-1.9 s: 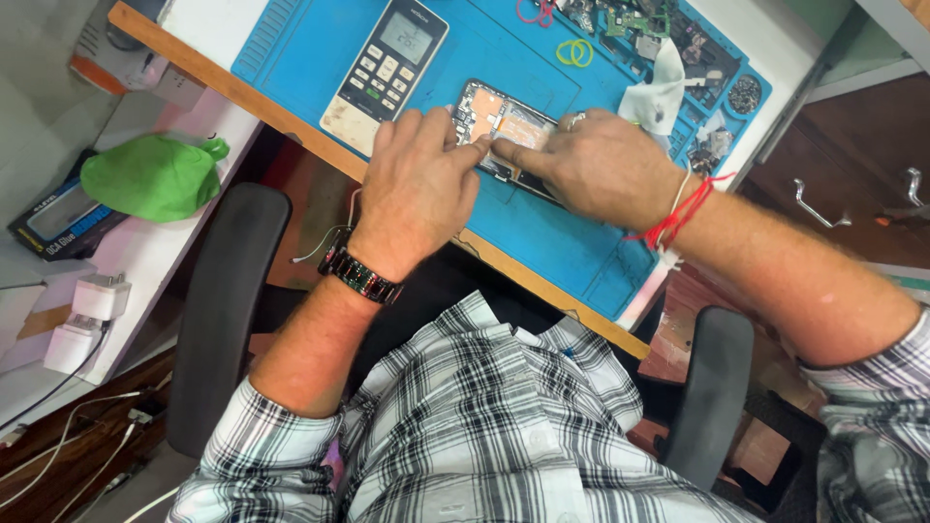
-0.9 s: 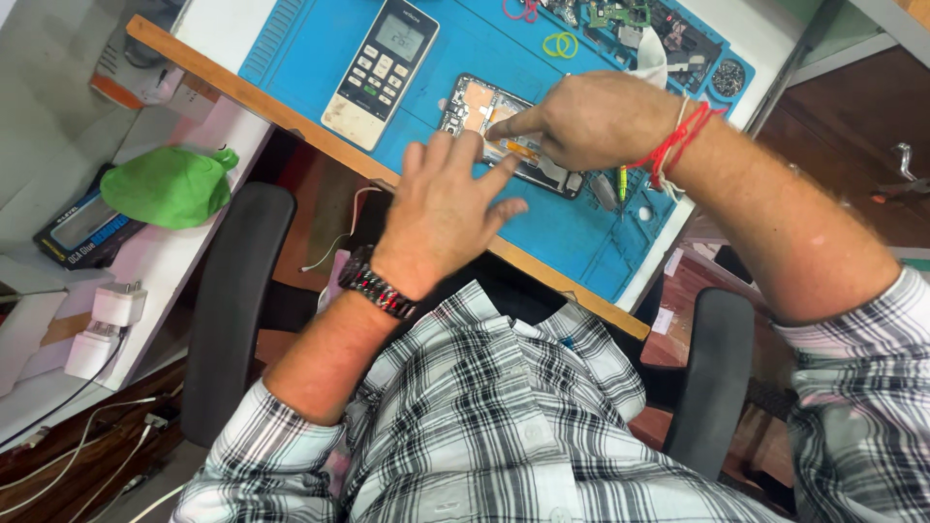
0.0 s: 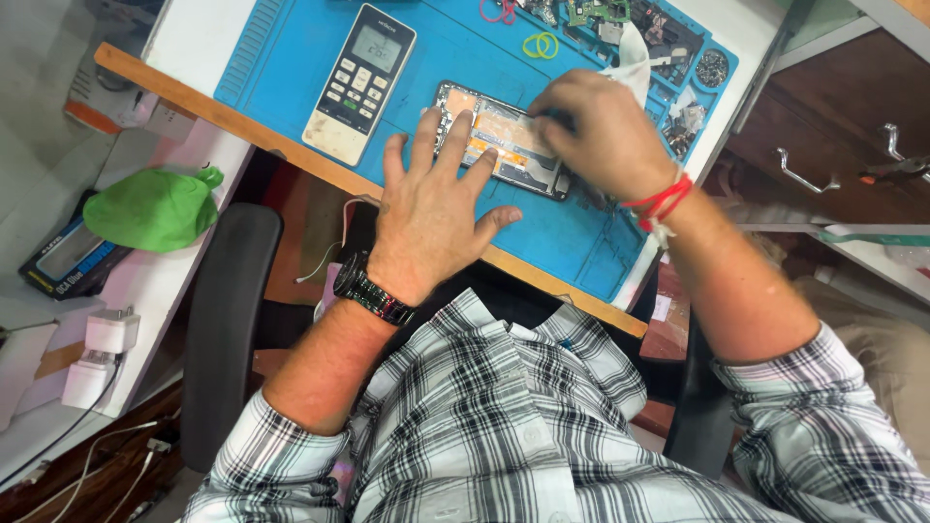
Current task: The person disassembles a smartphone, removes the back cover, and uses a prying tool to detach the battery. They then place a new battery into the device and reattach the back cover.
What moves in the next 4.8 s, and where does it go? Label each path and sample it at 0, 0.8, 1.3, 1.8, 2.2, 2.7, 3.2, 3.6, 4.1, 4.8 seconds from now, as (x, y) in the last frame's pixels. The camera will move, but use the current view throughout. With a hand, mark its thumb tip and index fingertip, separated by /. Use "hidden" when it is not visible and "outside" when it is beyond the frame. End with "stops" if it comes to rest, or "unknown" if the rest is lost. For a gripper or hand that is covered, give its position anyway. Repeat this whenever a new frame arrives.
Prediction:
green screwdriver: (611, 168) (609, 146) (655, 131) (620, 139) (605, 108) (594, 71) (582, 60) (569, 52) (590, 60) (559, 131)
left hand: (517, 212)/(489, 151) (510, 205)/(491, 152) (510, 201)/(490, 149) (512, 204)/(491, 151) (510, 204)/(490, 151) (510, 204)/(489, 153) (510, 204)/(489, 150) (512, 203)/(491, 148) (512, 202)/(491, 148) (511, 182)/(482, 160)
right hand: (540, 124)/(536, 111) (606, 161)/(623, 115) (639, 127)/(645, 95) (606, 133)/(598, 123) (591, 103)/(582, 102) (584, 70)/(588, 73) (569, 65)/(574, 58) (546, 65)/(551, 59) (556, 73)/(571, 64) (529, 136)/(533, 112)

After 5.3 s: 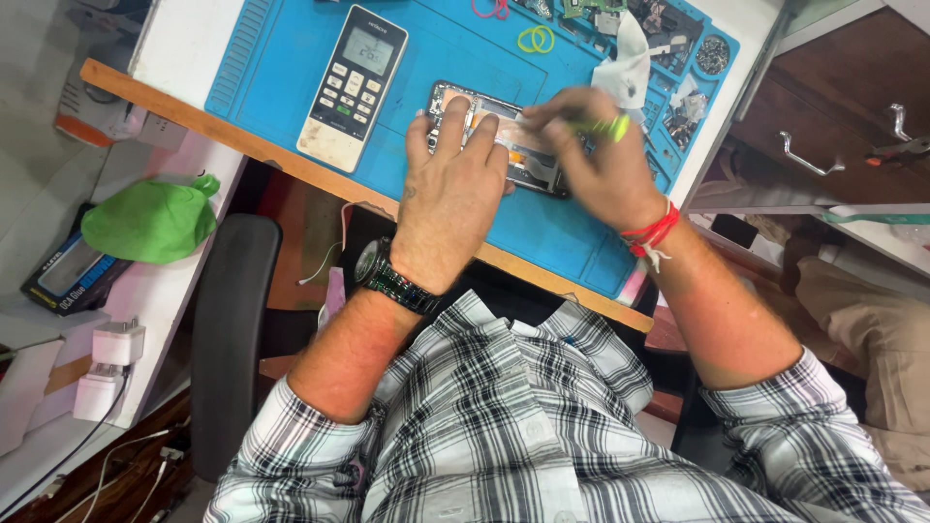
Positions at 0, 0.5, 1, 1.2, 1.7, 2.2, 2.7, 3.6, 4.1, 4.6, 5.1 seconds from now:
green screwdriver: (584, 128) (521, 156) (523, 170) (520, 181) (503, 200) (518, 182) (532, 171) (532, 174) (559, 178) (690, 147) (594, 177)
left hand: (508, 184)/(491, 153) (512, 193)/(494, 151) (519, 210)/(494, 166) (517, 211)/(494, 163) (510, 214)/(500, 158) (508, 216)/(493, 160) (498, 223)/(488, 166) (502, 220)/(489, 160) (512, 212)/(491, 154) (512, 212)/(489, 152) (515, 200)/(487, 152)
right hand: (556, 125)/(551, 104) (533, 147)/(518, 122) (530, 149)/(524, 121) (532, 153)/(526, 128) (518, 174)/(517, 150) (529, 179)/(524, 132) (525, 191)/(515, 162) (526, 212)/(523, 167) (554, 218)/(555, 177) (667, 126)/(628, 139) (568, 165)/(566, 143)

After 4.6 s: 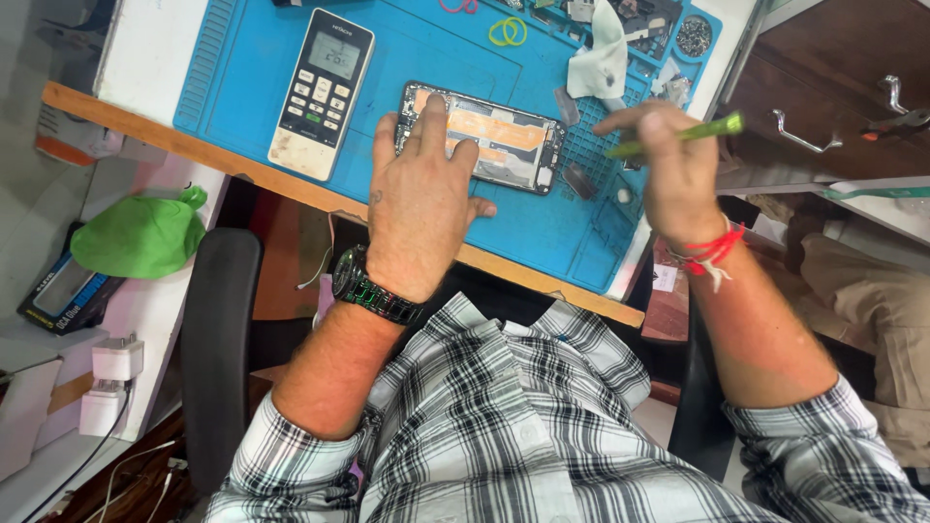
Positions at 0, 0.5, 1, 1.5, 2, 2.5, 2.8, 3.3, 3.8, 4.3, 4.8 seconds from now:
green screwdriver: (668, 138) (573, 173) (562, 170) (585, 143) (582, 143) (587, 115) (585, 112) (540, 152) (547, 131) (522, 96) (543, 100)
right hand: (643, 118)/(606, 133) (546, 162)/(542, 140) (553, 164)/(532, 137) (562, 139)/(551, 126) (562, 141)/(545, 129) (564, 116)/(555, 105) (561, 110)/(551, 103) (521, 154)/(510, 131) (521, 133)/(515, 112) (496, 103)/(488, 87) (510, 104)/(501, 89)

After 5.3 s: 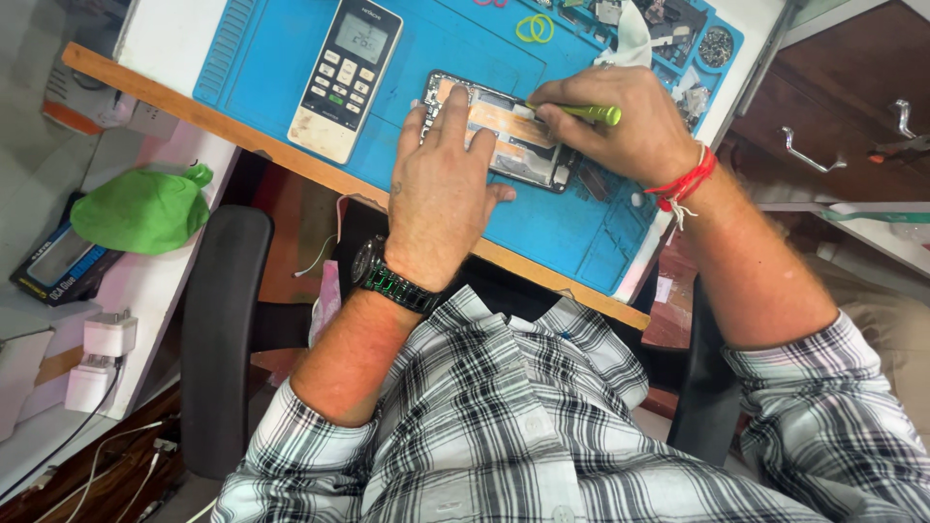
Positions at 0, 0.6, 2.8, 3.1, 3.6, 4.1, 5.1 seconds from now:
green screwdriver: (571, 110) (623, 100) (576, 56) stops
white phone battery with yellow edges: hidden hidden outside (738, 26) (698, 57) (592, 78) (523, 141)
left hand: (515, 195)/(481, 140) (508, 196)/(487, 143) (502, 197)/(487, 155) (505, 195)/(491, 152) (502, 195)/(487, 151) (504, 195)/(485, 152) (495, 186)/(473, 104)
right hand: (543, 114)/(539, 99) (585, 91)/(581, 101) outside (793, 12)/(763, 0) (739, 43)/(705, 20) (624, 85)/(632, 46) (537, 130)/(539, 106)

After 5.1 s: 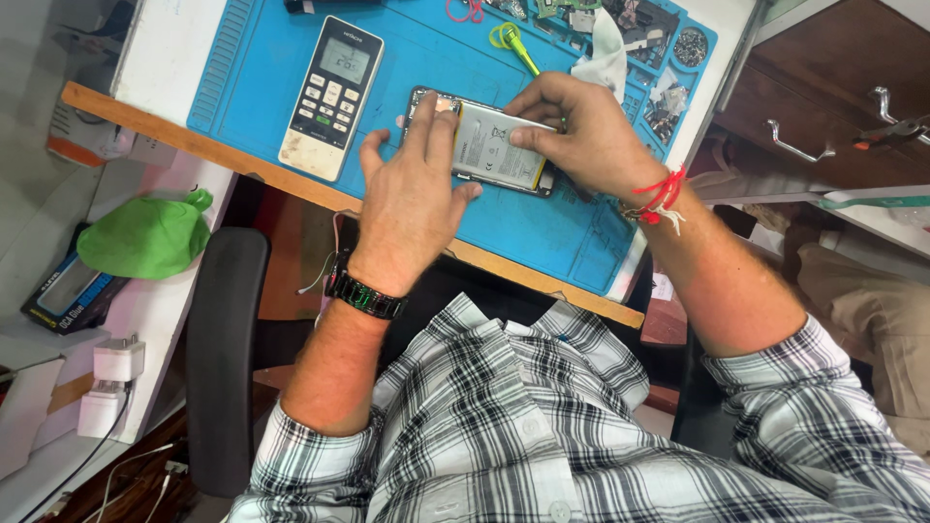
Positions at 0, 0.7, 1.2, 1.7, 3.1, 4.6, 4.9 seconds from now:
white phone battery with yellow edges: (501, 147) (500, 148) (504, 147) (507, 144) (485, 152) (479, 156) (479, 156)
left hand: (477, 192)/(450, 114) (483, 179)/(461, 98) (484, 178)/(460, 102) (481, 166)/(459, 103) (526, 217)/(482, 162) stops
right hand: (513, 136)/(514, 113) (515, 149)/(511, 128) (518, 158)/(518, 134) (515, 198)/(525, 141) (522, 182)/(521, 152) (488, 126)/(454, 113) (490, 130)/(453, 114)

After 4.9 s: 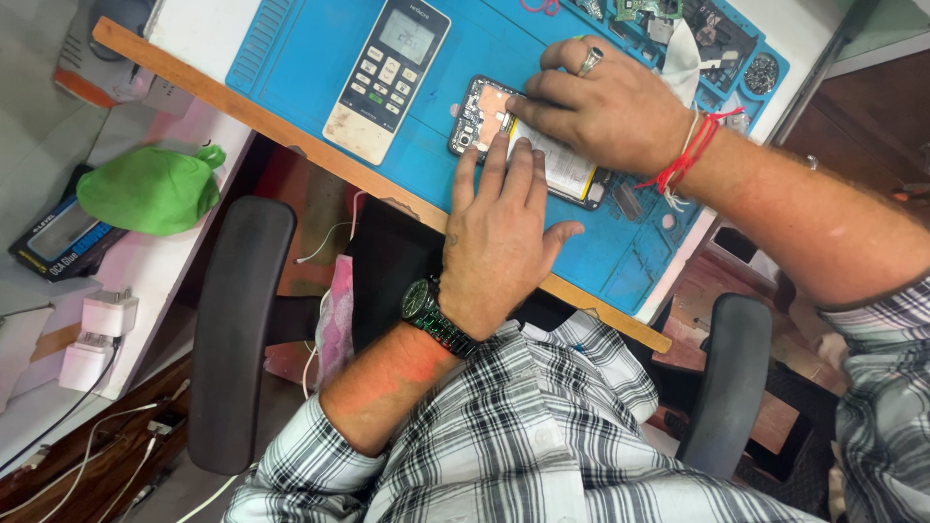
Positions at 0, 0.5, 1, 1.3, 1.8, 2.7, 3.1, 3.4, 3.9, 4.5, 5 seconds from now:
opened smartphone: (530, 142) (530, 142) (530, 142) (530, 142) (530, 142) (537, 141) (544, 158) (552, 159) (558, 156) (567, 153) (663, 100)
white phone battery with yellow edges: (555, 157) (555, 157) (555, 157) (555, 157) (555, 157) (578, 157) hidden hidden hidden hidden hidden
left hand: (579, 228)/(531, 155) (579, 226)/(530, 158) (584, 226)/(533, 157) (587, 235)/(539, 155) (573, 227)/(539, 150) (510, 172)/(485, 74) (557, 139)/(483, 9) (569, 135)/(506, 28) (582, 132)/(519, 43) (601, 127)/(538, 39) (749, 78)/outside
right hand: (552, 126)/(516, 102) (550, 144)/(525, 118) (566, 150)/(523, 122) (543, 151)/(516, 121) (545, 155)/(517, 110) (555, 188)/(556, 140) (592, 179)/(555, 152) (611, 171)/(555, 156) (609, 155)/(564, 162) (621, 152)/(576, 159) (749, 114)/(696, 99)

